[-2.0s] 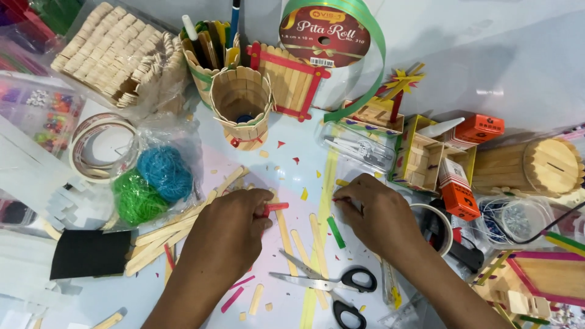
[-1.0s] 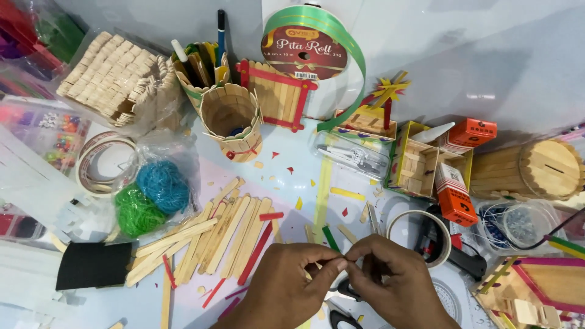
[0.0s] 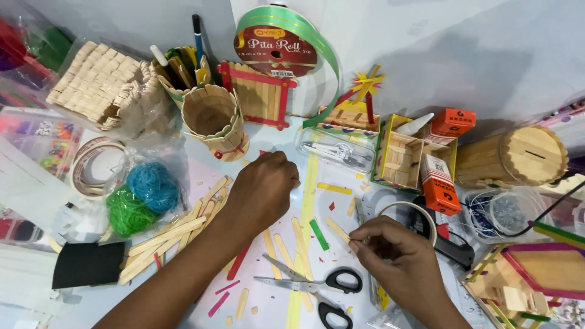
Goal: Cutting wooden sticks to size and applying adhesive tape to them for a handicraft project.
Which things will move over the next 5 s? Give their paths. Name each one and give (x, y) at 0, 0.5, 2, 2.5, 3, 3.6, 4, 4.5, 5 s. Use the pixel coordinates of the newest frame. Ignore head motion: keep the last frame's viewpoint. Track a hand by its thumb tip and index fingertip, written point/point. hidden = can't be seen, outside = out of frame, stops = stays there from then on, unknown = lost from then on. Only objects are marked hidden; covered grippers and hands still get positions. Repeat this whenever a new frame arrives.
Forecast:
left hand: (286, 178)/(289, 185) (334, 236)/(339, 216) (341, 243)/(331, 204) (341, 245)/(334, 203) (341, 244)/(331, 203) (342, 244)/(332, 200) (343, 246)/(334, 205) (337, 243)/(326, 199) (337, 244)/(326, 200)

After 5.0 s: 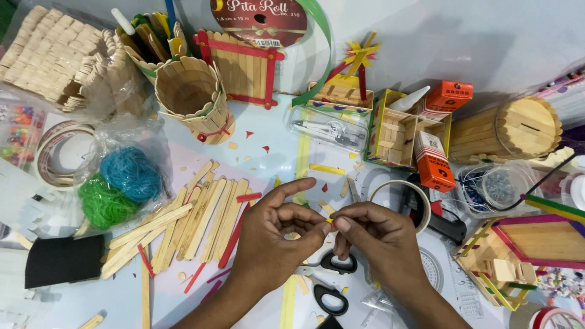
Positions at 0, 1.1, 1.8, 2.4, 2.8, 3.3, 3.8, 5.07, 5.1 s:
long red craft stick: (234, 238) (234, 238) (234, 243) (276, 173) (286, 181) (319, 200) (306, 211) hidden hidden
cream masking tape roll: hidden (43, 223) (43, 223) (43, 223) (43, 223) (40, 213) (37, 202) (293, 218) (297, 218)
tiny yellow stick piece: (329, 220) (280, 181) stops
left hand: (329, 228)/(316, 182) (243, 168)/(253, 161) (236, 165)/(248, 155) (274, 182)/(271, 168) (203, 178)/(203, 133) (65, 239)/(78, 216) (28, 227)/(39, 226) (257, 206)/(275, 204) (262, 207)/(282, 199)
right hand: (339, 222)/(332, 223) (341, 228)/(338, 226) (252, 223)/(250, 219) (302, 190)/(304, 190) (299, 203)/(299, 198) (334, 223)/(334, 210) (320, 230)/(320, 228) (324, 274)/(320, 268) (326, 271)/(322, 264)

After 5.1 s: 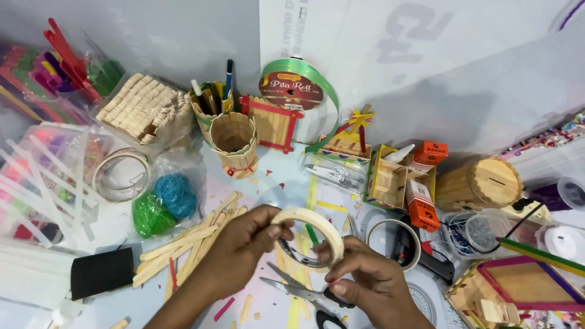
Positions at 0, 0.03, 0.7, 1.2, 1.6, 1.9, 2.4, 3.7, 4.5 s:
long red craft stick: hidden hidden (399, 284) (441, 244) (350, 245) (292, 226) (295, 245) (295, 242) (278, 229)
cream masking tape roll: (307, 239) (310, 239) (336, 270) (353, 255) (352, 226) (348, 231) (349, 256) (332, 253) (339, 235)
left hand: (279, 228)/(292, 229) (282, 229)/(298, 226) (277, 248)/(294, 245) (309, 267)/(326, 267) (321, 264)/(320, 233) (298, 219)/(316, 226) (327, 259)/(329, 241) (325, 259)/(327, 238) (313, 237)/(307, 222)
right hand: (331, 284)/(328, 279) (333, 281)/(330, 277) (378, 296)/(375, 277) (394, 258)/(389, 257) (350, 258)/(354, 252) (348, 276)/(348, 276) (396, 263)/(397, 277) (364, 263)/(346, 258) (351, 272)/(345, 257)

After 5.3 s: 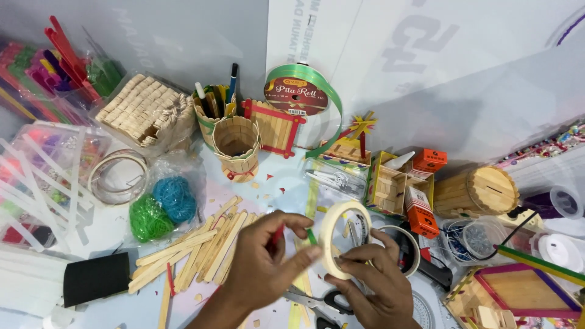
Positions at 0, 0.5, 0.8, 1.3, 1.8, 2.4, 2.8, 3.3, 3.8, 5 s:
long red craft stick: (276, 238) (306, 265) (269, 241) (264, 222) (247, 226) (288, 222) (286, 211) (304, 249) (312, 249) (254, 233)
cream masking tape roll: (346, 239) (350, 262) (355, 253) (353, 253) (351, 255) (346, 256) (348, 256) (352, 244) (353, 248) (358, 260)
left hand: (317, 248)/(312, 231) (319, 256)/(334, 247) (284, 222)/(322, 216) (237, 195)/(305, 196) (237, 194)/(246, 236) (288, 215)/(289, 203) (285, 217)/(290, 204) (327, 251)/(325, 237) (320, 254)/(317, 250) (248, 201)/(249, 236)
right hand: (326, 280)/(338, 266) (354, 271)/(368, 233) (365, 261)/(362, 247) (360, 261)/(361, 245) (359, 261)/(359, 244) (352, 262)/(352, 246) (352, 262)/(353, 244) (341, 266)/(345, 247) (336, 265)/(338, 246) (350, 259)/(354, 241)

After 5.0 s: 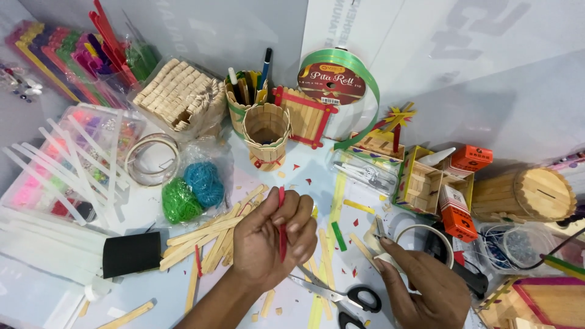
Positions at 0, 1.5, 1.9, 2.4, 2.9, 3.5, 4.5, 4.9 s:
long red craft stick: (282, 224) (344, 241) (350, 238) (358, 247) (358, 246) hidden (346, 235) (343, 230)
cream masking tape roll: (388, 259) (380, 263) (378, 262) (369, 262) (370, 261) (366, 259) (389, 266) (397, 261)
left hand: (278, 191)/(278, 226) (342, 237)/(348, 213) (348, 237)/(348, 220) (356, 252)/(359, 235) (355, 252)/(360, 239) (362, 266)/(360, 240) (330, 225)/(330, 223) (319, 215)/(321, 218)
right hand: (380, 258)/(385, 239) (366, 264)/(370, 246) (364, 261)/(370, 243) (360, 260)/(361, 244) (358, 256)/(359, 242) (362, 257)/(358, 242) (364, 260)/(363, 239) (383, 258)/(381, 251)

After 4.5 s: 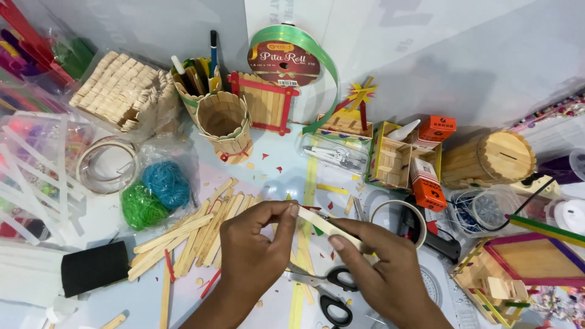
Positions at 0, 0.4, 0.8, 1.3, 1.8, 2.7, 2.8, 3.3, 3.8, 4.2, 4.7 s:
cream masking tape roll: (358, 244) (366, 238) (365, 232) (362, 231) (369, 235) (362, 231) (362, 231) (362, 230) (364, 243) (352, 253) (337, 266)
left hand: (295, 211)/(296, 208) (282, 203)/(285, 205) (276, 199)/(280, 205) (276, 198)/(281, 203) (274, 196)/(279, 201) (274, 195)/(279, 198) (274, 195)/(279, 198) (275, 196)/(282, 200) (285, 199)/(290, 201) (291, 202)/(290, 192) (281, 198)/(279, 187)
right hand: (333, 242)/(332, 221) (351, 237)/(350, 230) (349, 232)/(351, 223) (347, 232)/(352, 222) (350, 234)/(353, 226) (346, 231)/(351, 221) (346, 231)/(351, 220) (345, 229)/(350, 221) (340, 238)/(332, 227) (343, 239)/(338, 245) (332, 243)/(333, 253)

